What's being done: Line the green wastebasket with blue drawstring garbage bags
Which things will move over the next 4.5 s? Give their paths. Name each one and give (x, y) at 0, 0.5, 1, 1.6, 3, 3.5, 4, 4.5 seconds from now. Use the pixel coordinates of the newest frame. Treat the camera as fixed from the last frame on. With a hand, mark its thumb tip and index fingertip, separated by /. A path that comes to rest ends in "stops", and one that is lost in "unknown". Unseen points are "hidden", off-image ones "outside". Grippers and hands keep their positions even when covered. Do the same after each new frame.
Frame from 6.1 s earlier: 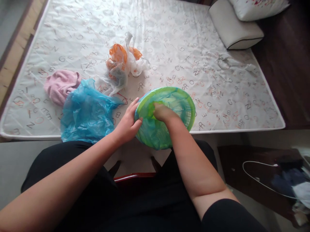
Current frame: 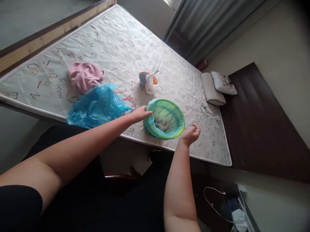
green plastic wastebasket: (165, 119) (162, 113) (164, 112) (160, 112) (161, 113) (160, 112) (166, 111) (168, 106)
blue drawstring garbage bag: (164, 119) (162, 113) (163, 112) (161, 111) (162, 113) (160, 112) (165, 111) (168, 105)
crumpled white and orange plastic bag: (162, 124) (161, 115) (161, 115) (159, 116) (155, 114) (156, 114) (166, 114) hidden
right hand: (193, 126)/(190, 123) (174, 122)/(173, 121) (184, 118)/(184, 120) (182, 115)/(184, 117) (179, 118)/(183, 118) (175, 118)/(177, 115) (179, 115)/(177, 112) (167, 110)/(167, 105)

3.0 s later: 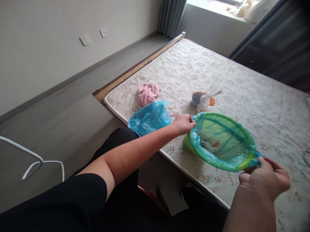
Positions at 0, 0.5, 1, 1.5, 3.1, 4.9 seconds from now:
green plastic wastebasket: (219, 141) (224, 141) (245, 147) (268, 147) stops
blue drawstring garbage bag: (220, 142) (218, 139) (227, 140) (236, 135) (236, 147) (248, 149)
crumpled white and orange plastic bag: (209, 140) (211, 141) (230, 146) hidden (237, 144) hidden
left hand: (196, 124)/(194, 126) (195, 120)/(196, 120) (207, 133)/(205, 129) (219, 142)/(218, 142) (219, 103)/(216, 88) (239, 143)/(235, 141)
right hand: (253, 159)/(263, 163) (244, 156)/(249, 152) (255, 155)/(250, 148) (233, 141)/(233, 135) unknown

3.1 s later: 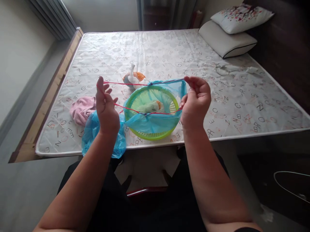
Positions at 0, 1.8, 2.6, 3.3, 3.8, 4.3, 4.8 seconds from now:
blue drawstring garbage bag: (156, 108) (155, 106) (147, 107) (154, 110) (152, 112) (150, 109) (149, 108)
left hand: (107, 88)/(99, 76) (148, 107)/(150, 106) (164, 124)/(163, 118) (151, 105)/(150, 111) (143, 101)/(142, 108) (149, 105)/(148, 110) (148, 104)/(147, 109)

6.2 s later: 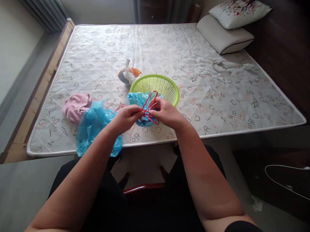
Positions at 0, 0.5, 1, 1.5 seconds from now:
left hand: (146, 113)/(143, 118) (145, 111)/(147, 112) (150, 115)/(148, 116) (151, 117)/(150, 120)
right hand: (146, 113)/(148, 109) (147, 113)/(146, 108) (144, 103)/(144, 107) (149, 101)/(152, 105)

